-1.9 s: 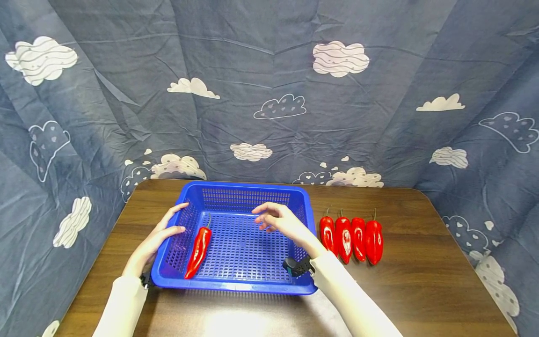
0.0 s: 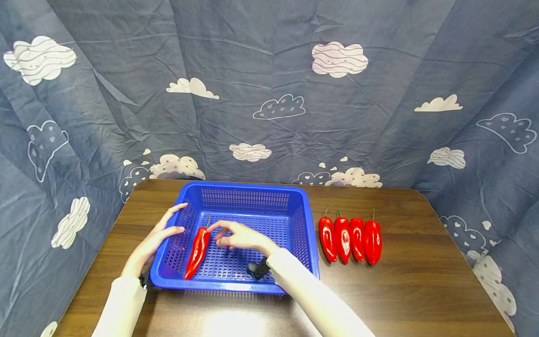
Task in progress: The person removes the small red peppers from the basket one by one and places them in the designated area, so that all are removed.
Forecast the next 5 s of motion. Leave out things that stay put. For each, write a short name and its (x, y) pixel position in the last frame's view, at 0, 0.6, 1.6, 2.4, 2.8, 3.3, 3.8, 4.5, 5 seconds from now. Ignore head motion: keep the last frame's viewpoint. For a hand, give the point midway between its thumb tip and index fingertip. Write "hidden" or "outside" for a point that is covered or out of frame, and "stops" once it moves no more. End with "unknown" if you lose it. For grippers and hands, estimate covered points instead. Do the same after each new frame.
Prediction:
small red pepper: (198, 252) (198, 252) (203, 252) (209, 255) (214, 251) (220, 246) (227, 241) (235, 236) (241, 233)
right hand: (222, 237) (214, 243) (213, 244) (218, 246) (221, 243) (225, 240) (231, 235) (238, 231) (245, 227)

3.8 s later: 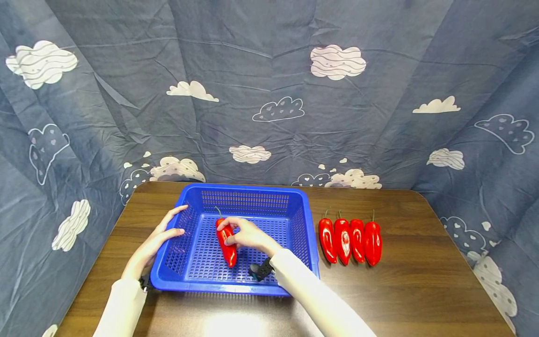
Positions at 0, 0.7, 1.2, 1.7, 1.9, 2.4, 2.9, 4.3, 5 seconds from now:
small red pepper: (227, 242) (234, 238) (241, 234) (251, 231) (255, 230) (266, 227) (276, 225) (310, 222) (326, 224)
right hand: (231, 237) (238, 232) (245, 228) (256, 224) (260, 223) (271, 220) (281, 217) (315, 214) (332, 217)

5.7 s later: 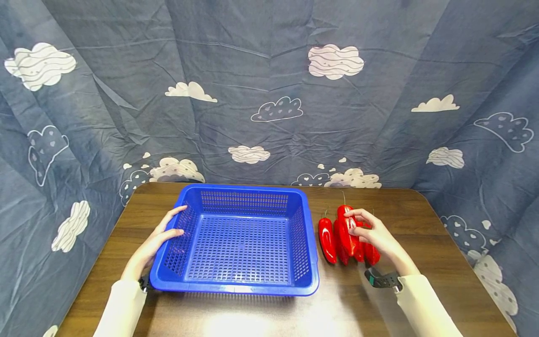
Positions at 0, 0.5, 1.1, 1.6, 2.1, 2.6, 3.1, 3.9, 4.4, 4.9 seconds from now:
small red pepper: (347, 230) (358, 234) (371, 237) (378, 239) (387, 242) (392, 244) (393, 248) (390, 248) stops
right hand: (355, 222) (363, 224) (376, 228) (383, 229) (391, 230) (396, 232) (397, 238) (397, 239) (398, 239) (403, 231)

